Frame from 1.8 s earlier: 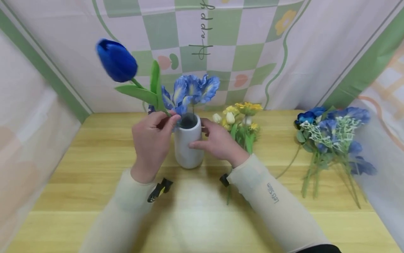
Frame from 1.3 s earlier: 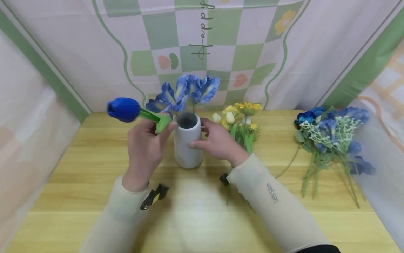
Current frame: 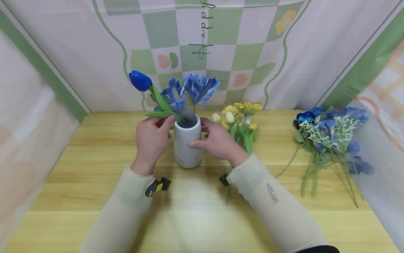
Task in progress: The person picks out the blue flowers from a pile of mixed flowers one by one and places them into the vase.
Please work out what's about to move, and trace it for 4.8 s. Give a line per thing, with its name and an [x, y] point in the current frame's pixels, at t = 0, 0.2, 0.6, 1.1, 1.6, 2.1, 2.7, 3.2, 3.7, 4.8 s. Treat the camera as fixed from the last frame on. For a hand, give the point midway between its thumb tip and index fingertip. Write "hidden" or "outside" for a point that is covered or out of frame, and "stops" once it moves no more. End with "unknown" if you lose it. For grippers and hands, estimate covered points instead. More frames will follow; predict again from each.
blue rose: [304, 119] [304, 119] [304, 119] [304, 119] [304, 119] [304, 117] [273, 115] [271, 116] [291, 85] [172, 109]
left hand: [182, 117] [183, 117] [183, 119] [174, 136] [152, 151] [142, 152] [140, 158] [141, 158] [142, 157] [208, 170]
right hand: [199, 131] [200, 131] [199, 131] [200, 132] [253, 140] [292, 155] [298, 162] [304, 170] [300, 151] [223, 175]

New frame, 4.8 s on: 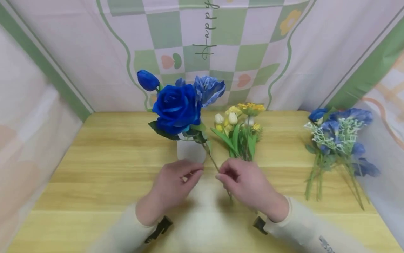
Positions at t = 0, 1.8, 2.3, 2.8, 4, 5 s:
blue rose: [177, 109] [181, 144] [209, 187] hidden [129, 105] [139, 101]
left hand: [211, 171] [165, 131] [198, 128] unknown
right hand: [226, 176] [212, 131] [205, 129] stops

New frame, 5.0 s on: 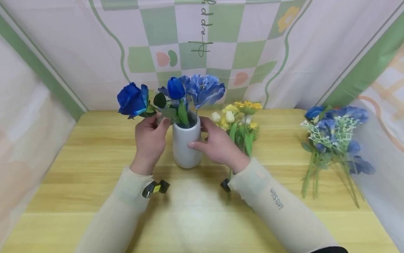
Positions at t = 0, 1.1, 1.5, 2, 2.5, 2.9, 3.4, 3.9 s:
white baby's breath sprig: [332, 132] [332, 132] [332, 132] [339, 128] [367, 112] [354, 103] [285, 99] [241, 120]
left hand: [176, 120] [122, 155] [118, 161] [120, 163] [120, 164] stops
right hand: [201, 130] [336, 159] unknown

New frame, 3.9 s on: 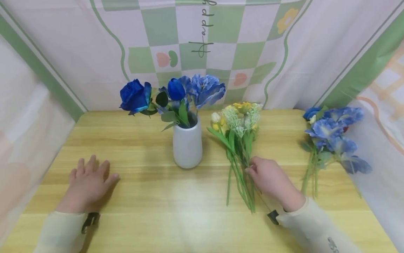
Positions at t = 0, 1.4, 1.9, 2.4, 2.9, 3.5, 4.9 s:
white baby's breath sprig: [242, 119] [256, 126] stops
light blue iris: [347, 115] [347, 115] [347, 115] [348, 116] [357, 99] [371, 73] [179, 65]
left hand: [121, 167] [124, 166] [120, 166] [115, 164] [117, 163] [134, 166] [205, 140]
right hand: [256, 166] [300, 156] [362, 165] [365, 177] unknown

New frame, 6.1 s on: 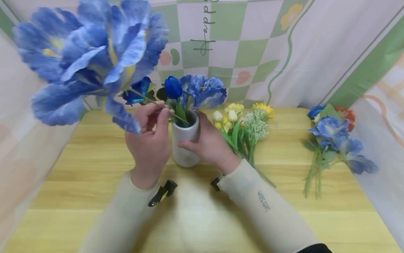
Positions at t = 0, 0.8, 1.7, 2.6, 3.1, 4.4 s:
light blue iris: [92, 60] [153, 97] [162, 103] [163, 105] [168, 107] [168, 107]
left hand: [175, 107] [185, 116] [181, 120] [182, 123] [169, 130] [120, 149]
right hand: [194, 127] [195, 127] [195, 127] [196, 127] [224, 136] [357, 163]

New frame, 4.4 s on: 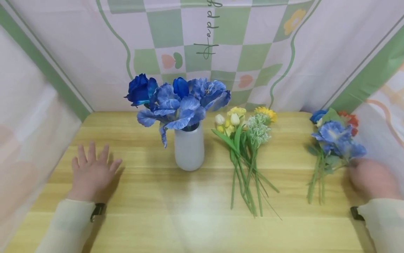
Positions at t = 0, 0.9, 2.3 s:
light blue iris: [333, 136] [326, 136] [327, 98]
left hand: [122, 151] [127, 155] [145, 163]
right hand: [361, 168] [353, 160] [324, 139]

